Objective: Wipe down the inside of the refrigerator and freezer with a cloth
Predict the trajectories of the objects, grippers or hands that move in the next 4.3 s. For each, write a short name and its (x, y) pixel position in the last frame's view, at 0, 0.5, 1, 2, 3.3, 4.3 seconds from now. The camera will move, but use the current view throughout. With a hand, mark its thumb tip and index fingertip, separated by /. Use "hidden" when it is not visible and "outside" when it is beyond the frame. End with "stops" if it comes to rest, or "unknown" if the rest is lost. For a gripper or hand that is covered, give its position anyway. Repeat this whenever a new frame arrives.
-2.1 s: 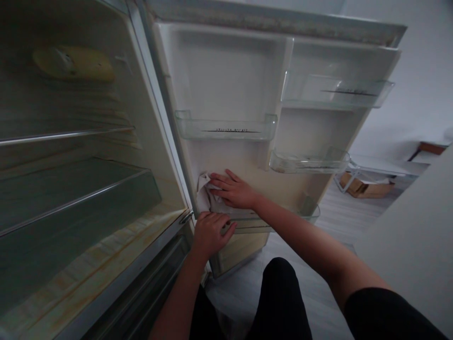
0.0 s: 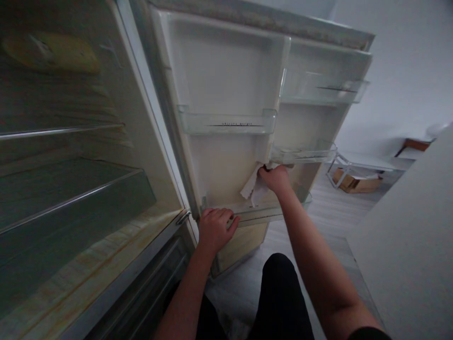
white cloth: (256, 184) (277, 183) (233, 181) (215, 181) (240, 190) (239, 195)
right hand: (260, 168)/(261, 170) (284, 166)/(290, 166) (229, 179)/(231, 170) (216, 199)/(208, 198) (245, 184)/(243, 177) (241, 196)/(238, 191)

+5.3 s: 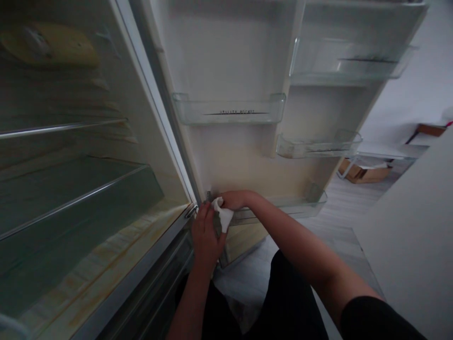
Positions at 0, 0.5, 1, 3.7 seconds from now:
white cloth: (223, 213) (251, 207) (275, 202) (299, 201)
white refrigerator door with clear shelves: (273, 111) (270, 108) (271, 109) (263, 109)
left hand: (224, 224)/(215, 208) (227, 222)/(216, 209) (228, 221)/(218, 208) (237, 212)/(231, 209)

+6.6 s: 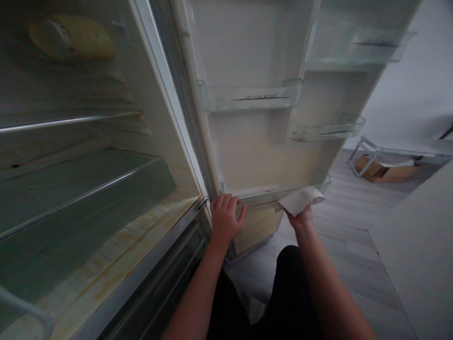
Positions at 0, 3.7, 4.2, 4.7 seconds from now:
white cloth: (300, 199) hidden hidden outside
white refrigerator door with clear shelves: (282, 94) hidden hidden (5, 113)
left hand: (245, 205)/(240, 201) (221, 320)/(214, 262) unknown

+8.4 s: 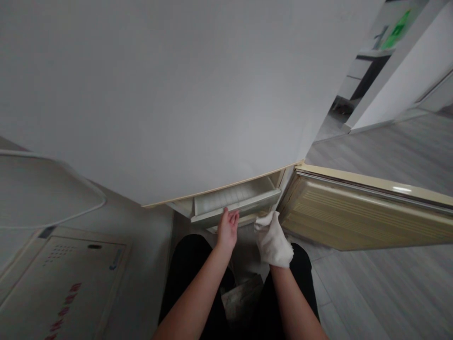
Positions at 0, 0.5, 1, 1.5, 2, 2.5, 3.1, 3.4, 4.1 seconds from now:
white cloth: hidden hidden (235, 208) (227, 211) (244, 205) (220, 213) (244, 205) (220, 211) (246, 207)
white plastic freezer drawer: (234, 202) (235, 220) (234, 218) (238, 217) stops
left hand: (227, 209)/(229, 211) (236, 248)/(241, 250) (215, 243)/(211, 230) (220, 243)/(216, 242) (236, 251)/(228, 247) (224, 242)/(219, 236) (216, 240)/(209, 232) stops

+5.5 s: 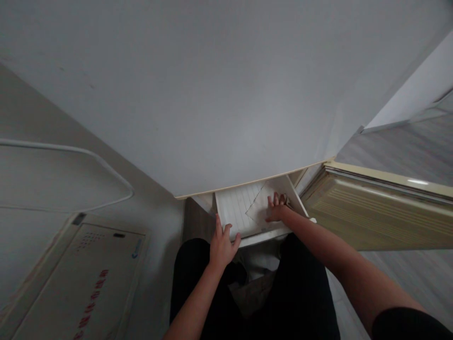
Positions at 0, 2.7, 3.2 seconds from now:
white cloth: (263, 208) hidden (236, 234)
left hand: (236, 234)/(231, 227) (228, 232)/(229, 222) (228, 231)/(227, 218)

